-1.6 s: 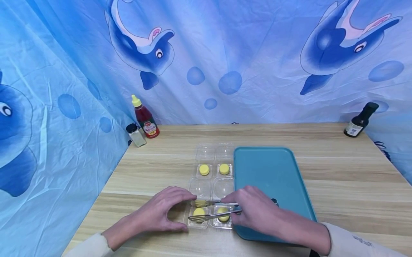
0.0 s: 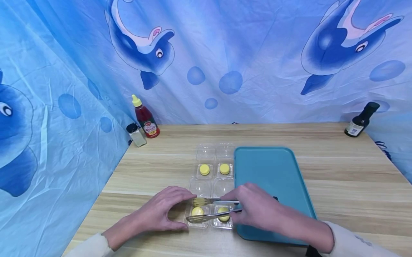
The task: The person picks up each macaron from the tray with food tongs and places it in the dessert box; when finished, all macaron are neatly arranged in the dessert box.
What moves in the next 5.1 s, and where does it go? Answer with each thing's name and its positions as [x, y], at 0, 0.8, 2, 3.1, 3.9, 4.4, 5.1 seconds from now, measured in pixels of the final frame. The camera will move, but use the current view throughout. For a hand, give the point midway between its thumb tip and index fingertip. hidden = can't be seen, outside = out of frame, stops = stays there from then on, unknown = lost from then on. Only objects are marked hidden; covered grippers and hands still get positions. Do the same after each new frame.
metal food tongs: [225, 208] [270, 185] [331, 178] [332, 184] [329, 181] stops
right hand: [224, 209] [271, 186] [329, 172] [335, 177] [339, 168] [318, 147] [250, 142]

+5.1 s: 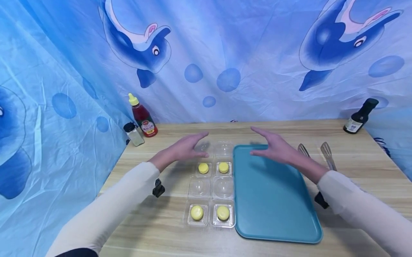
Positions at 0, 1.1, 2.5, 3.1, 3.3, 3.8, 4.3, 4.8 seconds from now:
left hand: [204, 144] [215, 146] [212, 139] [216, 144] [216, 145] [213, 150] [214, 161] [215, 165]
right hand: [248, 140] [228, 147] [230, 142] [233, 146] [231, 147] [226, 151] [226, 161] [226, 165]

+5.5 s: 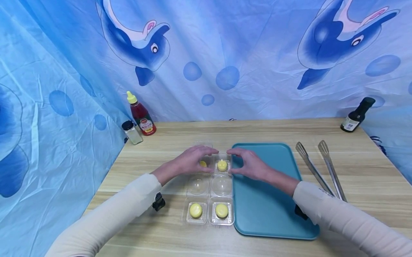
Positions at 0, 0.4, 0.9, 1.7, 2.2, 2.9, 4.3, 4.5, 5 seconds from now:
clear plastic dessert box: [203, 163] [203, 163] [203, 163] [203, 163] [203, 163] [203, 163] [199, 156] stops
left hand: [212, 163] [213, 164] [213, 164] [213, 165] [213, 163] [192, 139] stops
right hand: [225, 163] [224, 164] [224, 164] [224, 166] [226, 161] [216, 144] [204, 139] stops

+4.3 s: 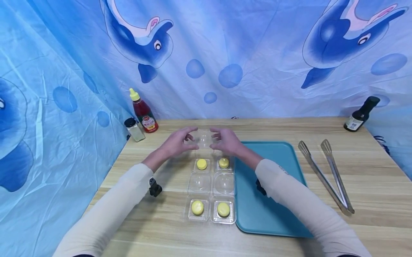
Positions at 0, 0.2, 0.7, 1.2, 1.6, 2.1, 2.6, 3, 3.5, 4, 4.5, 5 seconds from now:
left hand: [194, 137] [195, 137] [196, 139] [196, 141] [197, 144] [194, 151] [191, 155] [191, 160] stops
right hand: [206, 137] [207, 135] [209, 136] [212, 143] [212, 146] [205, 151] [204, 154] [203, 161] stops

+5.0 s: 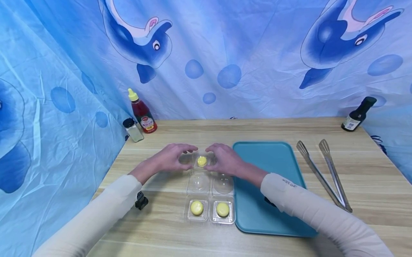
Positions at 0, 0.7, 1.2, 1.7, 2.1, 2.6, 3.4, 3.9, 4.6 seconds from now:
left hand: [191, 159] [191, 157] [192, 159] [192, 160] [191, 161] [191, 155] [209, 181] stops
right hand: [201, 161] [202, 160] [202, 161] [202, 160] [205, 160] [213, 157] [229, 178] [230, 184] [229, 183]

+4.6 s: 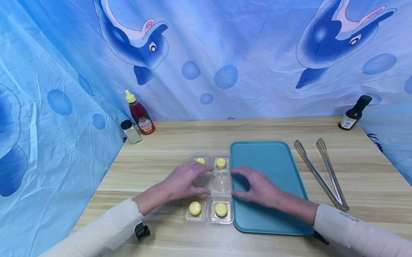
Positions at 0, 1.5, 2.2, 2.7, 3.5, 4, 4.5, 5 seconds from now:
clear plastic dessert box: [221, 198] [221, 196] [221, 197] [222, 198] [222, 200] [221, 208] stops
left hand: [208, 183] [213, 174] [212, 173] [214, 175] [214, 188] [212, 207] [211, 212] [211, 212]
right hand: [227, 183] [230, 168] [232, 177] [233, 181] [225, 189] [224, 206] [223, 211] [223, 212]

